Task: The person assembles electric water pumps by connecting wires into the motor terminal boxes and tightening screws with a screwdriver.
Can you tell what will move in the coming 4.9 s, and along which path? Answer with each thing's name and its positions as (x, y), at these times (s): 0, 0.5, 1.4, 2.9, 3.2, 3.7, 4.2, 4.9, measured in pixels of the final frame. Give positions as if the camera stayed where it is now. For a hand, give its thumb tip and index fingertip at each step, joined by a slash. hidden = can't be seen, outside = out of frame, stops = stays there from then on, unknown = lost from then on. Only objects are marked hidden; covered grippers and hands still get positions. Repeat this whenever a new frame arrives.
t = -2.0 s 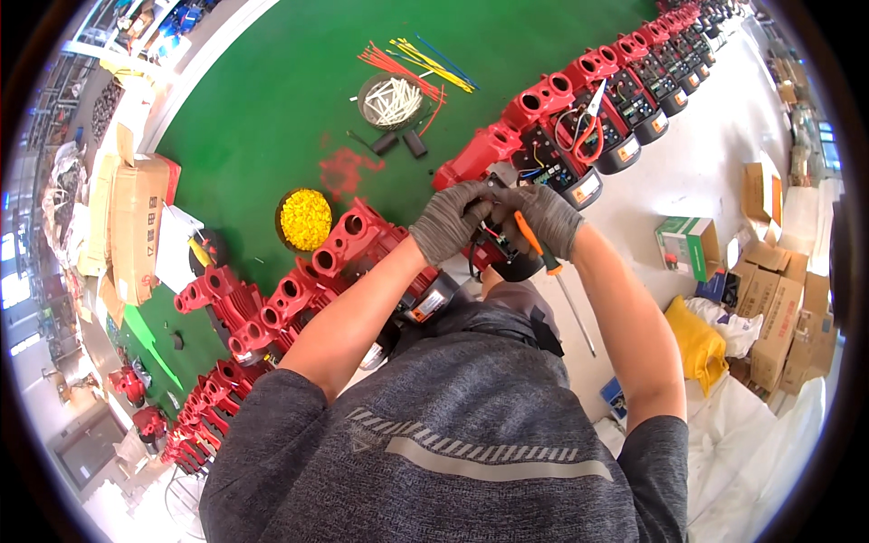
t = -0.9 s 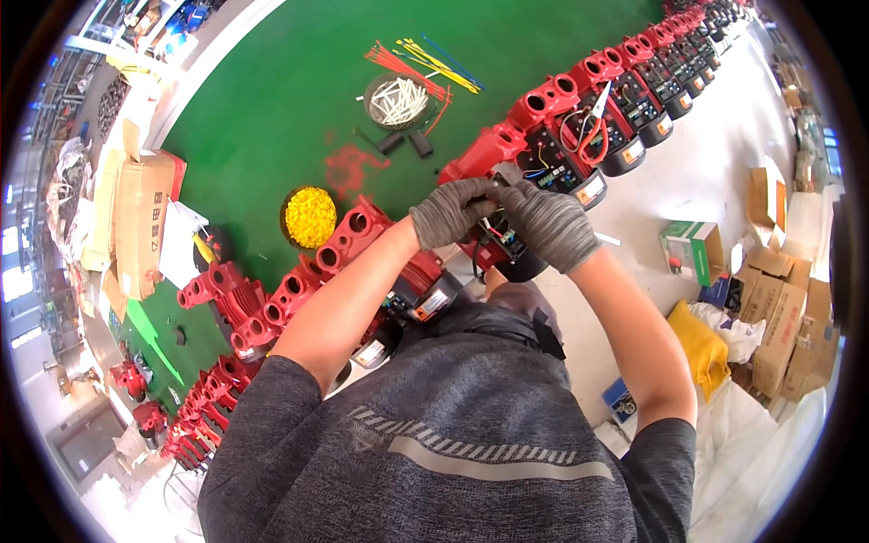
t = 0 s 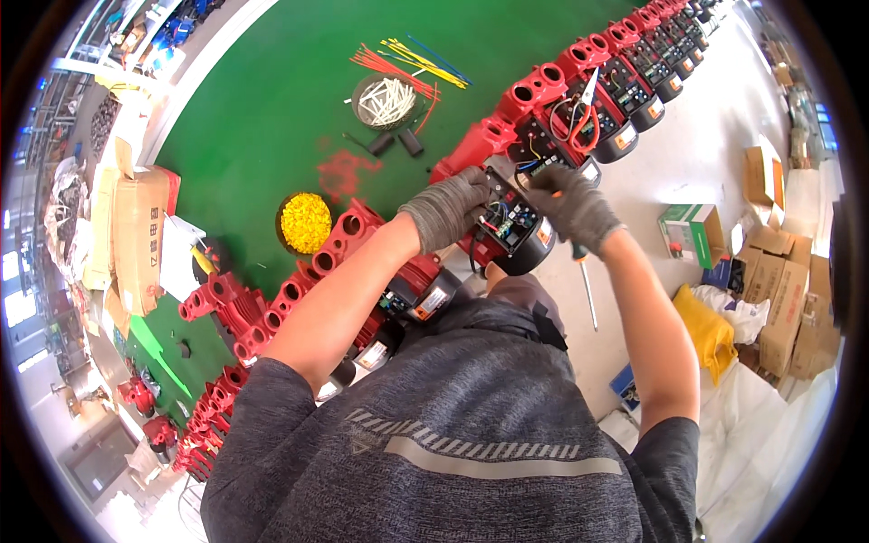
orange-handled screwdriver: (581, 263) (612, 286) (613, 295) (605, 221) (605, 221) (528, 228) hidden hidden
left hand: (482, 209)/(492, 196) (468, 214)/(467, 209) (472, 216)/(468, 214) (486, 216)/(498, 195) (495, 214)/(502, 203) (500, 219)/(505, 205) (508, 221)/(515, 202) (508, 225)/(513, 196)
right hand: (528, 203)/(531, 203) (596, 208)/(595, 204) (603, 222)/(599, 217) (577, 198)/(579, 191) (575, 199)/(577, 190) (537, 243)/(526, 199) (545, 257)/(533, 214) (544, 258)/(534, 219)

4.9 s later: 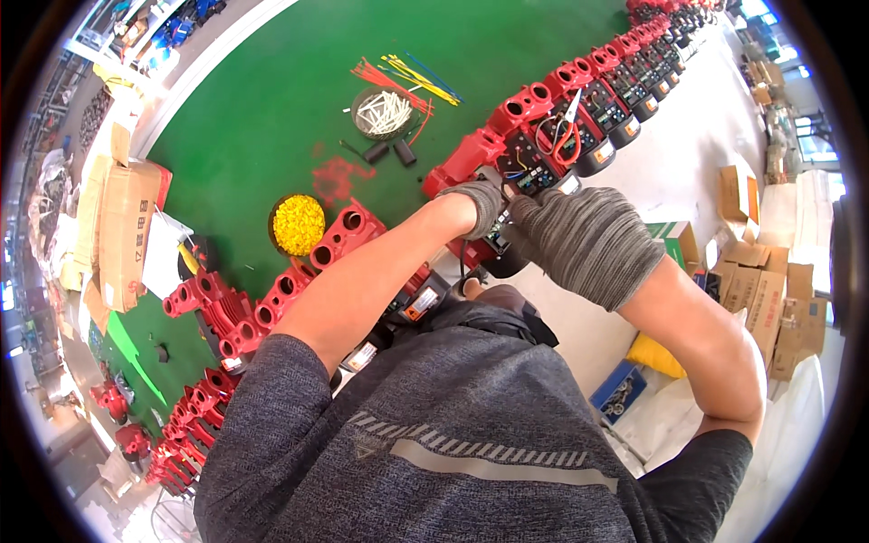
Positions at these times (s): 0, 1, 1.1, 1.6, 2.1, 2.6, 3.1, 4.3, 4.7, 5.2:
orange-handled screwdriver: hidden hidden hidden (544, 230) hidden hidden hidden (599, 237) (596, 236) (535, 218)
left hand: (495, 233)/(499, 206) (470, 219)/(470, 215) (473, 219)/(473, 215) (474, 223)/(474, 218) (472, 216)/(470, 213) (474, 216)/(472, 213) (476, 218)/(473, 215) (464, 225)/(463, 220) (457, 230)/(455, 228) (450, 227)/(453, 213)
right hand: (538, 247)/(528, 213) (540, 244)/(526, 227) (547, 249)/(539, 231) (544, 246)/(549, 237) (538, 239)/(547, 240) (544, 245)/(545, 239) (552, 262)/(548, 252) (619, 244)/(612, 233) (616, 251)/(609, 235) (534, 247)/(530, 241)

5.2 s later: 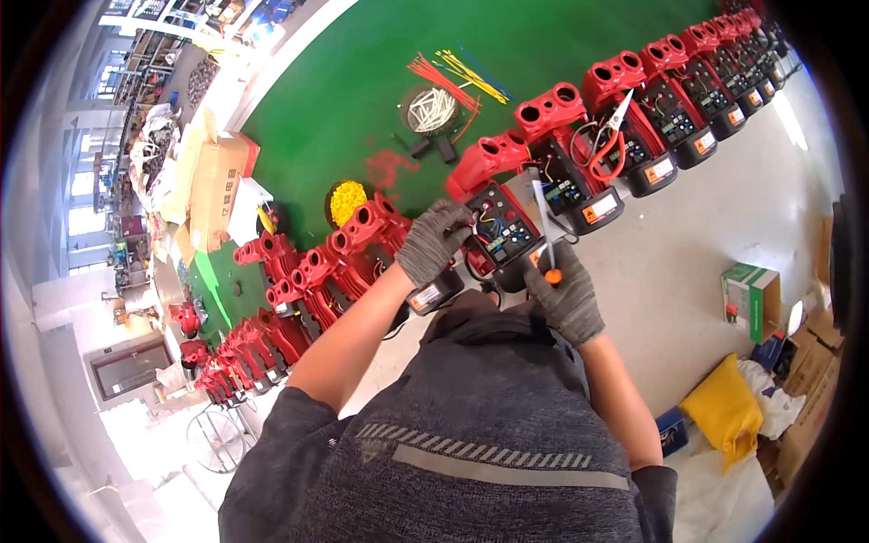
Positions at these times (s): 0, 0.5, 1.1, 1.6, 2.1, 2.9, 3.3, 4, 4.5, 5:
orange-handled screwdriver: (547, 238) (481, 202) (476, 204) (473, 219) (475, 197) (488, 201) (478, 218) (485, 216) (510, 211) (486, 232)
left hand: (466, 232)/(470, 218) (469, 224)/(472, 212) (483, 214)/(485, 206) (487, 218)/(489, 211) (484, 212)/(488, 205) (491, 212)/(490, 200) (494, 212)/(497, 194) (496, 224)/(498, 208) stops
right hand: (537, 269)/(537, 262) (485, 225)/(491, 208) (496, 222)/(487, 209) (501, 213)/(488, 205) (495, 211)/(497, 199) (508, 212)/(497, 196) (505, 212)/(498, 204) (508, 213)/(495, 201) (498, 214)/(498, 223) (519, 222)/(500, 213)

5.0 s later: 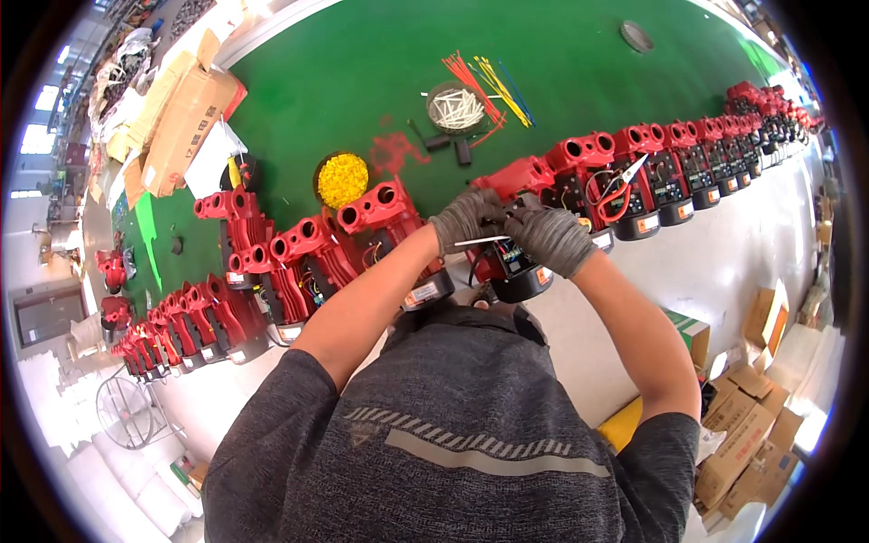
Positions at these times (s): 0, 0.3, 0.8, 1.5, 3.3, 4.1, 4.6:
orange-handled screwdriver: (493, 239) (527, 225) (499, 237) (556, 171) hidden (510, 159) (510, 159)
small yellow wire cap: hidden hidden hidden hidden (372, 136) (467, 184) (524, 219)
left hand: (500, 233)/(508, 220) (498, 232)/(506, 218) (502, 235)/(506, 221) (513, 231)/(515, 219) (532, 227)/(534, 211) (512, 228)/(514, 216) (513, 228)/(514, 215)
right hand: (527, 237)/(510, 225) (511, 228)/(509, 227) (526, 232)/(513, 223) (542, 188)/(544, 181) (370, 137)/(365, 137) (536, 231)/(533, 221) (529, 224)/(527, 213)

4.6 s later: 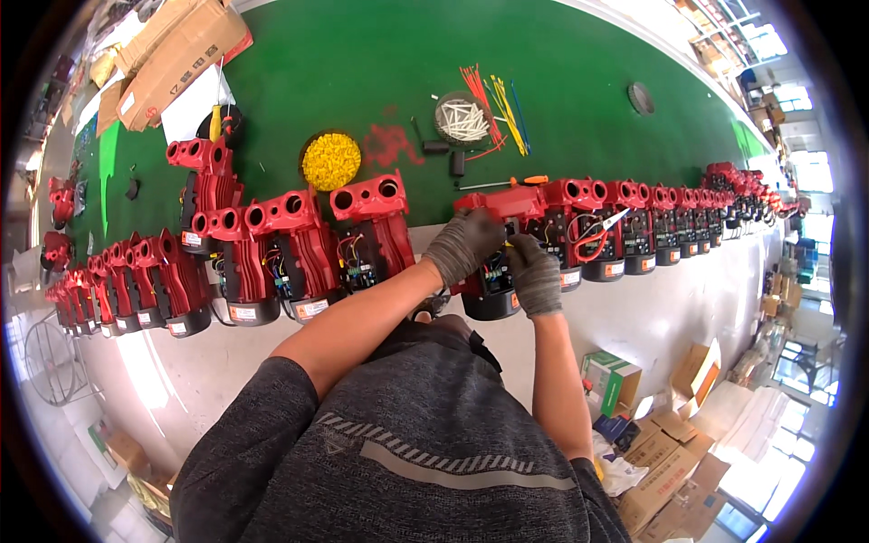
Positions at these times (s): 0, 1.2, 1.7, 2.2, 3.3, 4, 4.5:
right hand: (511, 249)/(511, 238) (502, 245)/(504, 242) (504, 247)/(505, 234) (501, 248)/(504, 234) (498, 240)/(498, 237) (506, 239)/(506, 238) (529, 245)/(522, 251)

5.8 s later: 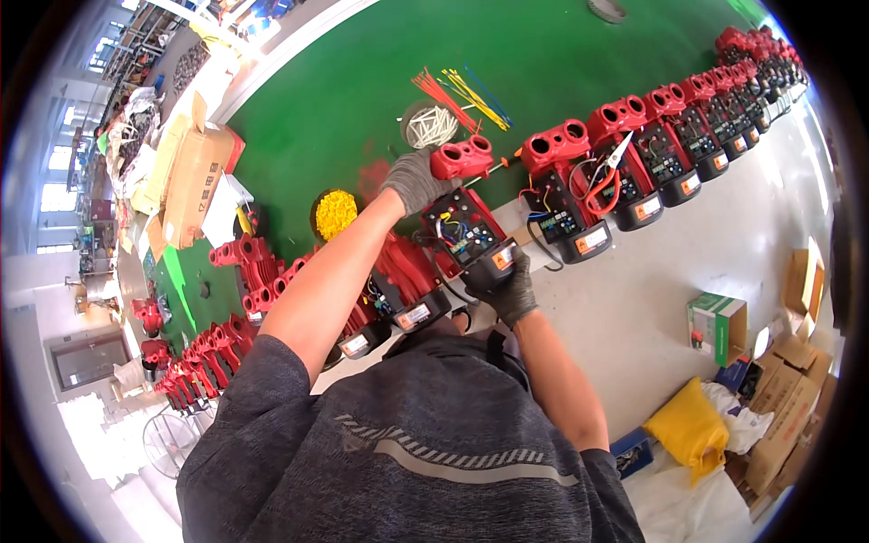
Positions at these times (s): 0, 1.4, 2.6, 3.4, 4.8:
red water pump with open terminal box: (466, 219) (460, 215) (470, 216) (475, 214) (329, 225)
left hand: (461, 182)/(446, 157) (425, 193)/(417, 163) (416, 180)/(410, 153) (426, 185)/(415, 163) (507, 378)/(510, 367)
right hand: (522, 245)/(485, 244) (477, 267)/(486, 246) (527, 305)/(543, 283) (480, 262)/(509, 238) (493, 395)/(491, 386)

